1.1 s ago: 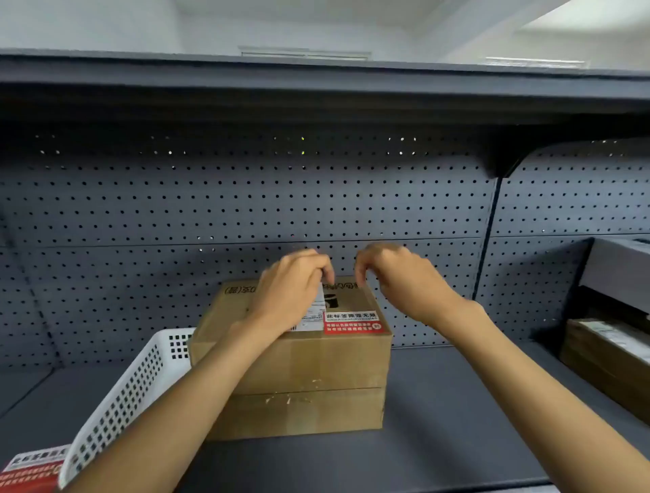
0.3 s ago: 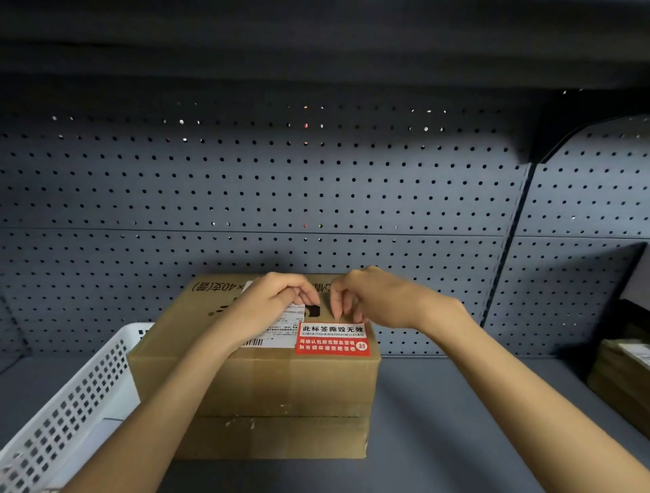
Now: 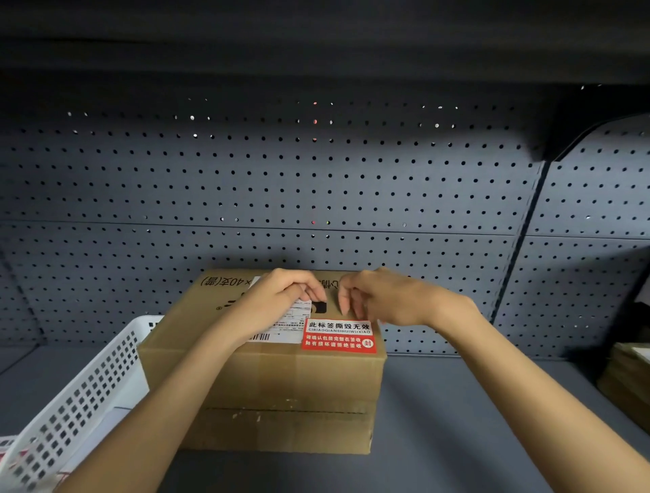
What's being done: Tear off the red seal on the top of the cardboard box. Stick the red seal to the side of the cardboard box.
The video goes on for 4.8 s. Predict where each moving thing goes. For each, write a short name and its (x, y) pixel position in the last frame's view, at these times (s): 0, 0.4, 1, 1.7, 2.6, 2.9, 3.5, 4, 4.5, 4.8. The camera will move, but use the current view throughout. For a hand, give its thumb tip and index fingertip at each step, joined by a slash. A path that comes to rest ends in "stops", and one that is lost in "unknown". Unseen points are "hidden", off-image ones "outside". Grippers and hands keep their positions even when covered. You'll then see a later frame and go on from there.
red and white seal sticker: (339, 335) (339, 337) (355, 294) (272, 359) (229, 440) (250, 432) (257, 423) stops
left hand: (300, 285)/(322, 297) (297, 286)/(323, 298) (300, 288)/(324, 299) (266, 337)/(259, 328) (224, 409)/(230, 413) (247, 405)/(231, 407) (256, 403)/(223, 410) (247, 399)/(208, 409) (264, 396)/(230, 404) (259, 397)/(222, 398)
right hand: (364, 299)/(345, 311) (337, 314)/(361, 317) (356, 272)/(384, 273) (281, 314)/(319, 321) (274, 418)/(272, 417) (291, 405)/(297, 409) (292, 399)/(308, 404) (293, 397)/(309, 404) (280, 395)/(311, 408) (285, 393)/(316, 403)

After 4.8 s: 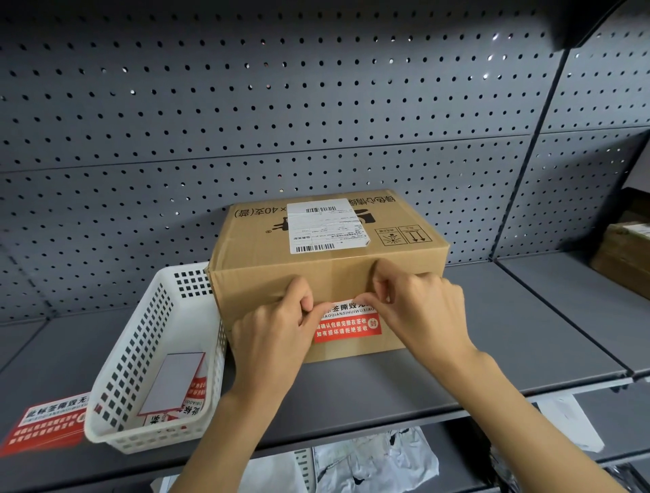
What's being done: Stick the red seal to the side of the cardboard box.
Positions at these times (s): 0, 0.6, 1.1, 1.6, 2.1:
left hand: (334, 305)/(300, 312) (340, 301)/(306, 311) (343, 332)/(318, 335) (339, 329)/(334, 325) (323, 314)/(324, 310)
right hand: (357, 298)/(394, 298) (352, 300)/(379, 306) (354, 318)/(374, 321) (364, 339)/(352, 333) (392, 313)/(355, 333)

